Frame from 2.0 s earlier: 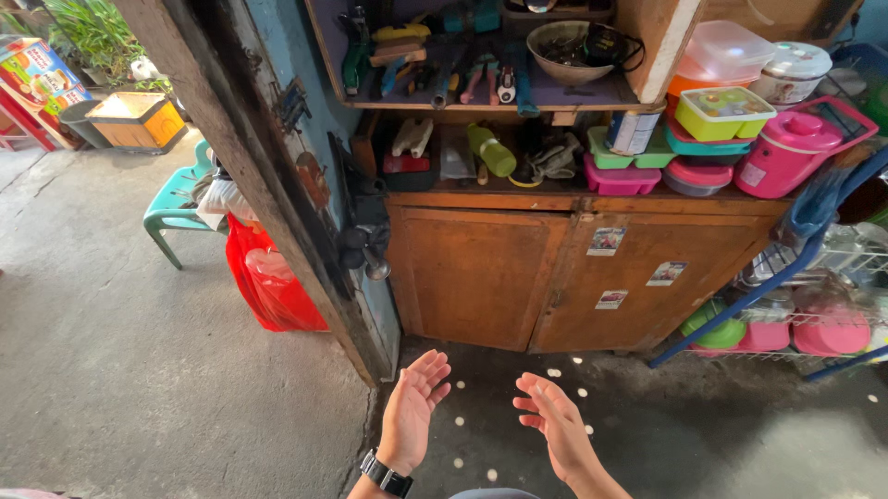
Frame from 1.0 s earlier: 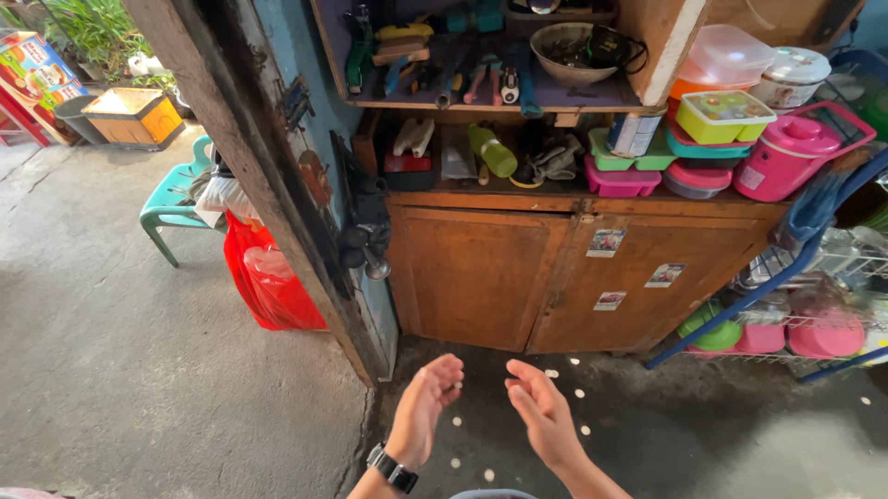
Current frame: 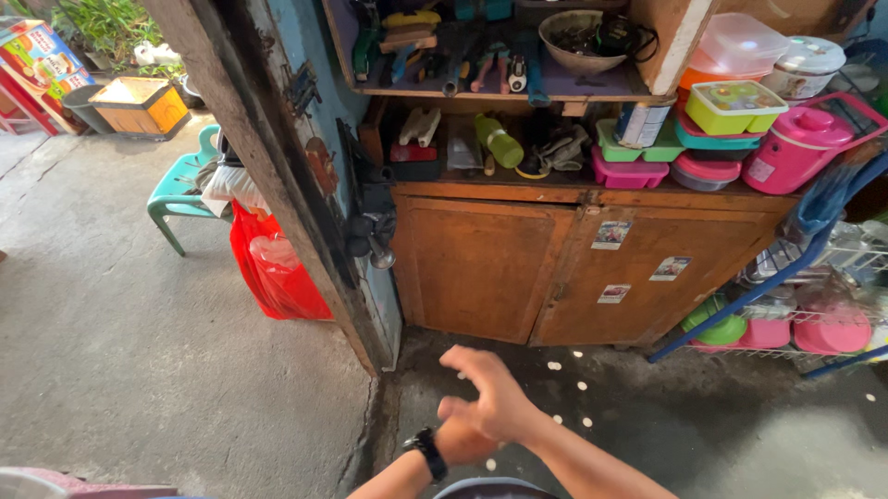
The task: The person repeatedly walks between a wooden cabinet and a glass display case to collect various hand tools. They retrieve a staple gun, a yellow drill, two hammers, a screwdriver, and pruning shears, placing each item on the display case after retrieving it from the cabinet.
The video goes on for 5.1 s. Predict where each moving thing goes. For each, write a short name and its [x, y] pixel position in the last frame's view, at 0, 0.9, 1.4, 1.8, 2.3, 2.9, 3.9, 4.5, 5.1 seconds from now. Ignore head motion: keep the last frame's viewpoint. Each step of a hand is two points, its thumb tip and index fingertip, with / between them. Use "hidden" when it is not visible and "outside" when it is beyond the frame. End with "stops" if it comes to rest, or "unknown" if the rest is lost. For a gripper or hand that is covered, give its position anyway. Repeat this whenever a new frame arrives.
green staple gun: [365, 49] [365, 49] [365, 49] [365, 49] [365, 49] outside outside outside [425, 20]
left hand: [505, 418]/[515, 412] [429, 292]/[425, 268] [389, 181]/[385, 144] [386, 133]/[382, 92] [375, 105]/[363, 81] [371, 95]/[360, 74] [363, 95]/[353, 76] [360, 91]/[350, 70] [346, 136]/[336, 113]
right hand: [441, 409]/[446, 357] [436, 347]/[436, 302] [457, 105]/[470, 52] [438, 4]/outside [407, 23]/outside [394, 39]/[403, 11] [424, 16]/outside outside [478, 118]/[478, 101]

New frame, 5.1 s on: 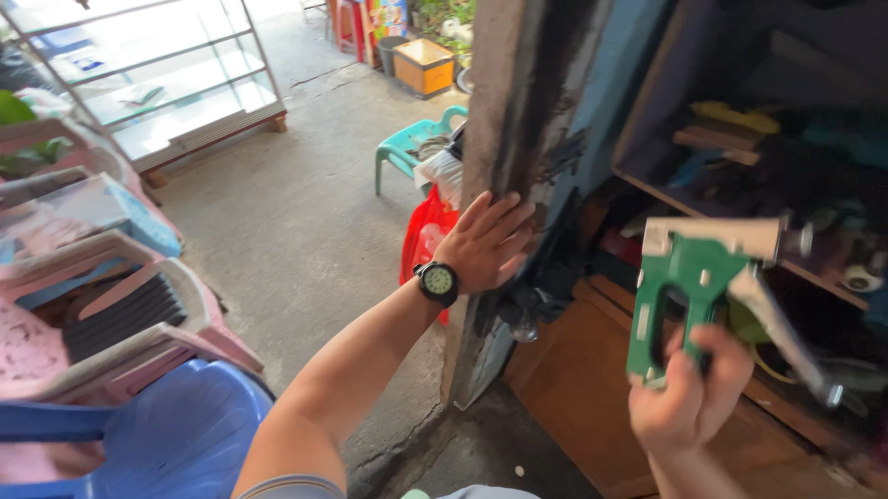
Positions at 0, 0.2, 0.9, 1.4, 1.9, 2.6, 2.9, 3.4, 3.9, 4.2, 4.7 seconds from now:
green staple gun: [694, 277] [603, 338] [268, 276] [165, 229] [128, 148] [90, 111] [91, 129] [114, 104] [119, 63] [116, 52] [96, 19]
left hand: [520, 254]/[526, 230] [487, 265]/[491, 243] [247, 279]/[252, 245] [164, 232]/[141, 182] [115, 145]/[106, 101] [89, 109]/[63, 76] [69, 120]/[54, 130] [117, 106]/[118, 108] [113, 62]/[116, 65] [111, 54]/[113, 57] [87, 21]/[91, 26]
right hand: [684, 355]/[699, 342] [602, 404]/[610, 381] [308, 311]/[297, 301] [205, 255]/[192, 247] [159, 169]/[147, 164] [126, 131]/[117, 126] [125, 137]/[118, 135] [141, 110]/[136, 110] [145, 74]/[143, 73] [137, 58]/[135, 67] [117, 27]/[113, 34]

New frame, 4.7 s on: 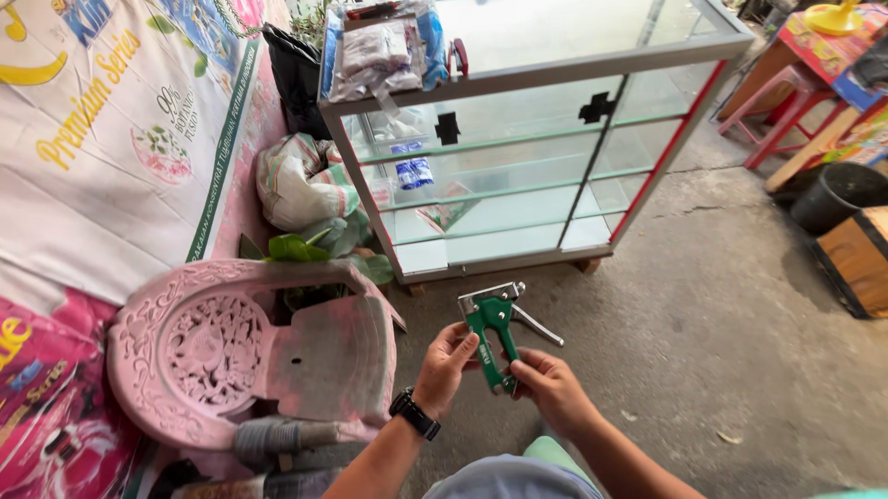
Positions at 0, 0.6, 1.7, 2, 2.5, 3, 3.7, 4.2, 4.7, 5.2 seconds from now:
green staple gun: [493, 322] [535, 118] [495, 10] [457, 10] [438, 20] [432, 19] [432, 27] [431, 23] stops
red stapler: [457, 58] [457, 58] [442, 53] [430, 57] [431, 53] [426, 39] stops
orange and black utility knife: [372, 11] [372, 11] [372, 11] [372, 11] [372, 11] [372, 11] [398, 35] outside outside [395, 12]
left hand: [472, 337]/[477, 325] [458, 141]/[448, 128] [444, 74]/[437, 55] [435, 77]/[421, 64] [448, 82]/[426, 62] [415, 21]/[399, 0] [379, 41]/[368, 30] outside/[397, 12] outside/[402, 8] [402, 33]/[403, 26]
right hand: [516, 364]/[501, 356] [559, 161]/[544, 159] [512, 42]/[502, 48] [468, 29]/[463, 40] [446, 33]/[444, 43] [440, 39]/[439, 55] [442, 50]/[449, 58] [439, 46]/[446, 54] [439, 44]/[446, 52] [438, 40]/[447, 44]

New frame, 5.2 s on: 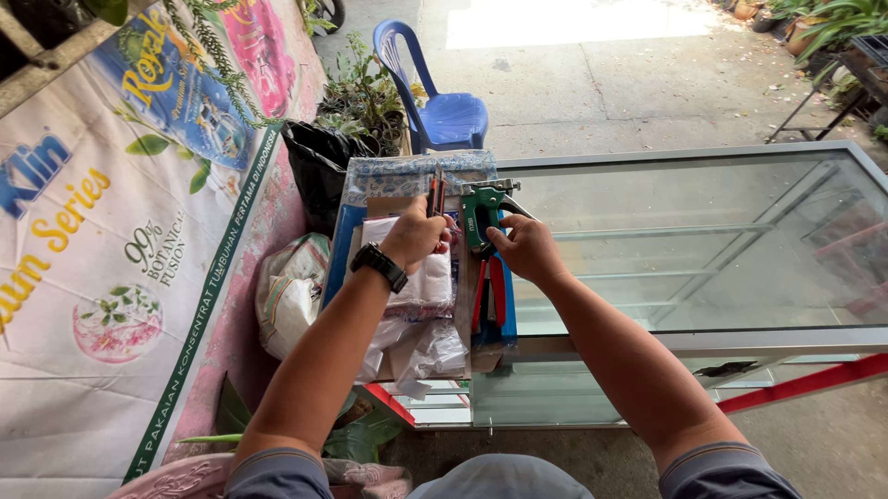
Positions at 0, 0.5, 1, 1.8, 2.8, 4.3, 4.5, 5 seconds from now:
green staple gun: [481, 209] [479, 208] [480, 206] [487, 206] [482, 162] [381, 202] stops
red stapler: [491, 292] [491, 292] [491, 292] [481, 279] [483, 228] [382, 272] stops
orange and black utility knife: [436, 198] [421, 216] [426, 210] stops
left hand: [444, 221]/[444, 205] [433, 228]/[427, 216] [426, 220]/[414, 192] [475, 256]/[473, 233] [478, 257]/[486, 242] [601, 477]/[612, 450] outside/[658, 487] [631, 485]/[641, 457]
right hand: [489, 230]/[498, 226] [487, 229]/[497, 222] [477, 232]/[498, 211] [465, 306]/[478, 265] [526, 181]/[523, 177] outside/[648, 485] outside outside

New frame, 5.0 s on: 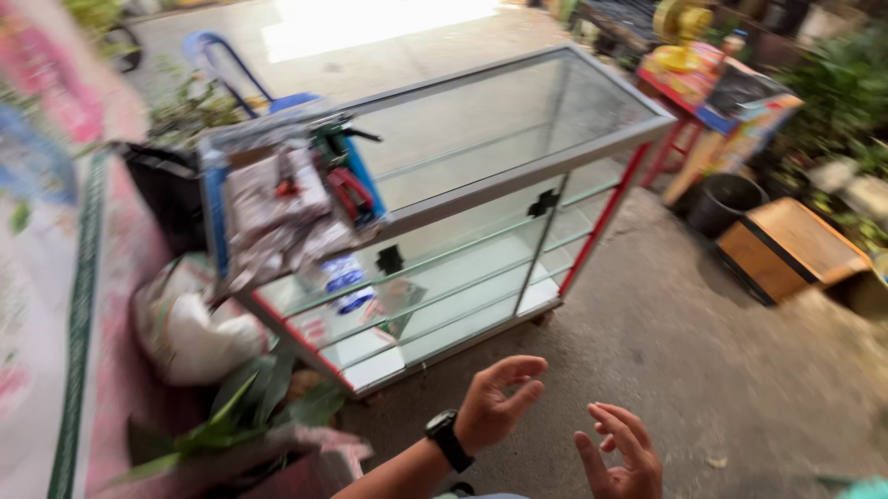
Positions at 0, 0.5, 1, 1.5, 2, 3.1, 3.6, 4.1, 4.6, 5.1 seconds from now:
left hand: [539, 387]/[543, 364] [365, 408]/[358, 387] outside outside outside unknown
right hand: [580, 438]/[594, 410] [431, 418]/[423, 385] outside outside unknown

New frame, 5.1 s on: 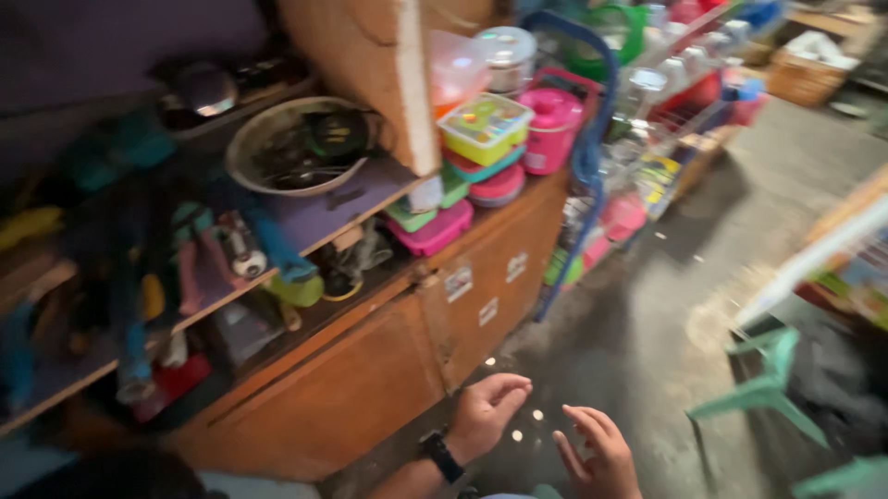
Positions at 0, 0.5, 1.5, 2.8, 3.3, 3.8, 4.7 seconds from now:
yellow drill: [28, 226] [28, 226] [28, 226] [28, 226] [28, 226] outside outside
left hand: [519, 393]/[525, 384] [357, 418]/[357, 407] outside outside outside outside outside
right hand: [558, 435]/[567, 405] [469, 385]/[460, 360] [183, 341]/[161, 358] [47, 282]/[87, 323] outside/[34, 209] outside outside

